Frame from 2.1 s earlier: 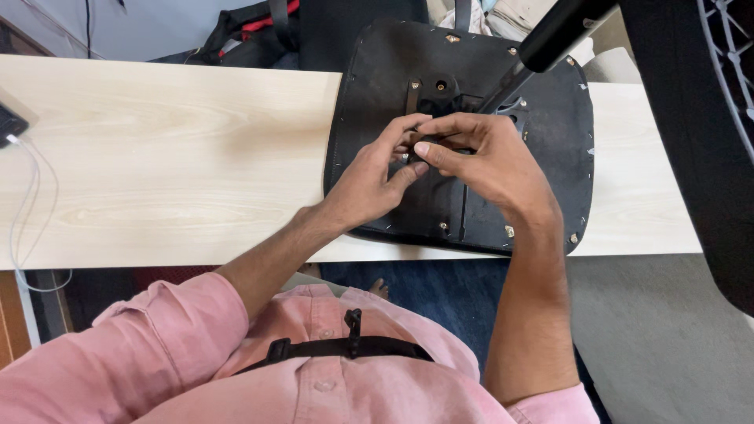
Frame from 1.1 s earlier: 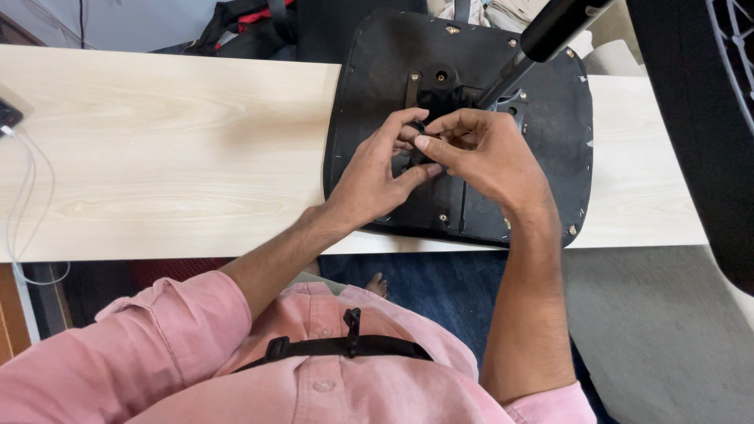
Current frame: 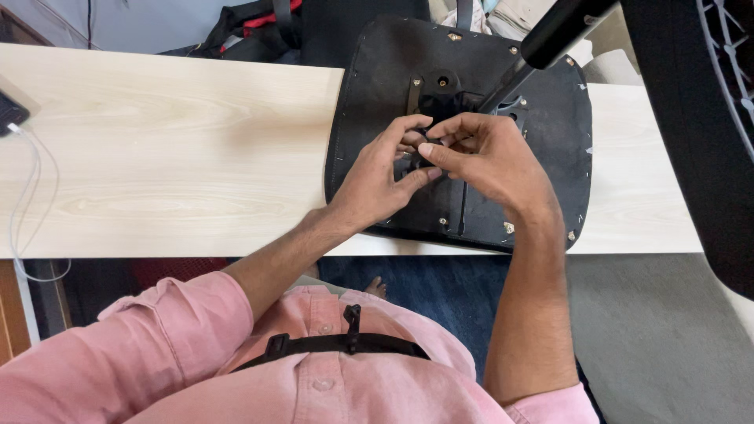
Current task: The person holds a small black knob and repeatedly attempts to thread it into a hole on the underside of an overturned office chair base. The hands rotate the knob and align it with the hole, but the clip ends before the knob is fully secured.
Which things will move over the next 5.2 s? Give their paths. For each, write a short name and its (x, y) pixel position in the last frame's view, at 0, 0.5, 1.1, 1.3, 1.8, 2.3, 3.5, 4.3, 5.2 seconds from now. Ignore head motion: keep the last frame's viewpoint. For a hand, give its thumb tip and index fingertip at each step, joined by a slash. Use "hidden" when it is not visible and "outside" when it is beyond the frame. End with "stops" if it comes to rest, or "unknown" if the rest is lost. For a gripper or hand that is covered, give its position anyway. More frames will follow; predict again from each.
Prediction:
left hand: (433, 172)/(429, 117) (434, 166)/(436, 112) (440, 171)/(429, 114) (432, 165)/(430, 107) (444, 179)/(430, 100) (437, 180)/(428, 112) (425, 159)/(421, 103) (433, 169)/(420, 93) (432, 177)/(421, 109)
right hand: (427, 151)/(433, 140) (429, 143)/(428, 132) (432, 140)/(436, 136) (428, 145)/(425, 127) (429, 153)/(434, 138) (417, 154)/(425, 138) (421, 148)/(419, 129) (421, 158)/(413, 137) (422, 150)/(424, 134)

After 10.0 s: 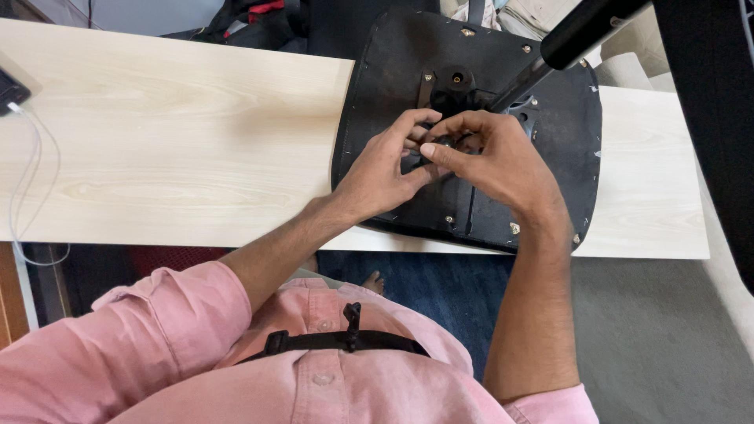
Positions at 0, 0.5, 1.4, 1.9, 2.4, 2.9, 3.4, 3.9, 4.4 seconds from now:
black knob-handled tool: (437, 146) (438, 145) (437, 155) (445, 158) (453, 150) (440, 166) (430, 165) (438, 165) (437, 162)
left hand: (443, 172)/(438, 116) (443, 167)/(447, 109) (449, 182)/(446, 113) (459, 188)/(443, 118) (445, 176)/(447, 135) (443, 188)/(437, 149) (433, 191)/(436, 159) (440, 197)/(432, 159) (434, 190)/(432, 162)
right hand: (429, 151)/(437, 136) (428, 156)/(432, 132) (438, 150)/(435, 137) (442, 149)/(446, 142) (435, 161)/(448, 140) (431, 169)/(424, 151) (429, 176)/(420, 153) (430, 183)/(433, 158) (426, 179)/(427, 154)

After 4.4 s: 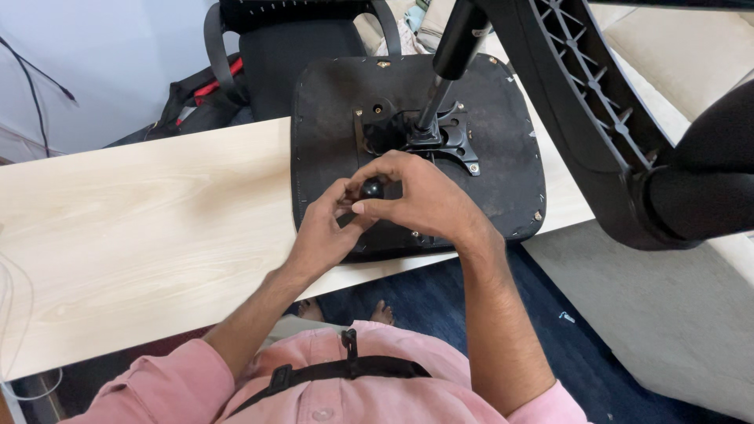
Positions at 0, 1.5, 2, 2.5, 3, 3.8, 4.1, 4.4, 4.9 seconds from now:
left hand: (379, 215)/(372, 189) (388, 215)/(385, 183) (390, 212)/(386, 176) (389, 215)/(376, 162) (389, 214)/(377, 169) (390, 212)/(381, 165) (391, 217)/(377, 166) (388, 214)/(373, 161) (390, 214)/(378, 166)
right hand: (361, 210)/(358, 186) (372, 191)/(373, 177) (363, 196)/(362, 179) (369, 193)/(369, 181) (368, 186)/(377, 182) (367, 195)/(373, 182) (374, 186)/(380, 177) (374, 187)/(367, 175) (372, 187)/(385, 182)

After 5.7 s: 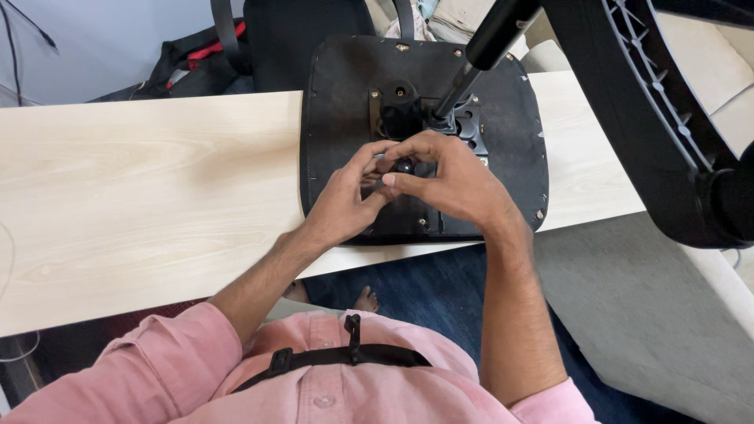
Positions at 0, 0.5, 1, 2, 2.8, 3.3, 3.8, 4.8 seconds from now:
left hand: (403, 190)/(399, 140) (412, 200)/(409, 171) (418, 202)/(406, 167) (399, 190)/(397, 160) (405, 201)/(398, 152) (401, 196)/(393, 152) (397, 188)/(392, 146) (405, 189)/(393, 140)
right hand: (383, 180)/(385, 159) (388, 181)/(381, 165) (396, 173)/(406, 163) (389, 177)/(383, 155) (387, 182)/(382, 163) (387, 179)/(394, 163) (381, 185)/(376, 156) (390, 183)/(391, 148)

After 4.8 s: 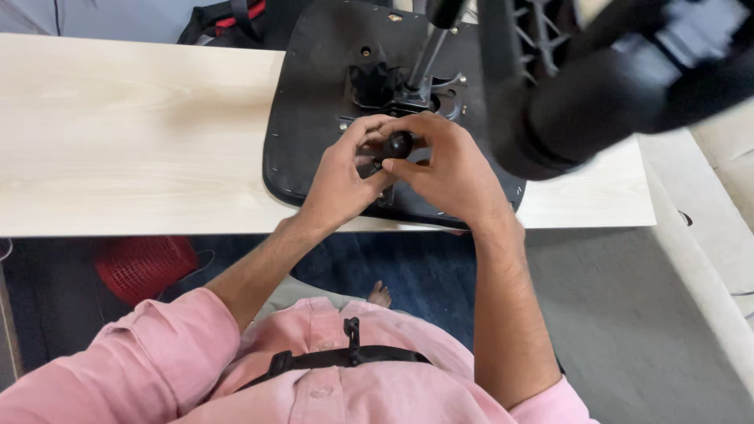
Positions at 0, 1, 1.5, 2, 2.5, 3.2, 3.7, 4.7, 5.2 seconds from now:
black knob-handled tool: (398, 145) (388, 112) (382, 102) (382, 86) (380, 90) (376, 133) (369, 143) (369, 106) (367, 108)
black star-shaped wheeled chair base: (542, 41) (542, 41) (542, 41) (542, 41) (542, 41) outside outside stops
left hand: (402, 172)/(391, 122) (395, 141)/(380, 107) (391, 134)/(376, 95) (388, 109)/(374, 87) (389, 115)/(375, 97) (400, 130)/(384, 108) (393, 135)/(382, 122) (384, 129)/(369, 107) (373, 130)/(364, 109)
right hand: (386, 164)/(389, 129) (379, 132)/(377, 98) (372, 123)/(370, 90) (379, 105)/(364, 72) (382, 109)/(364, 77) (339, 17)/outside (344, 96)/(337, 50) (354, 120)/(364, 94) (360, 121)/(350, 95)

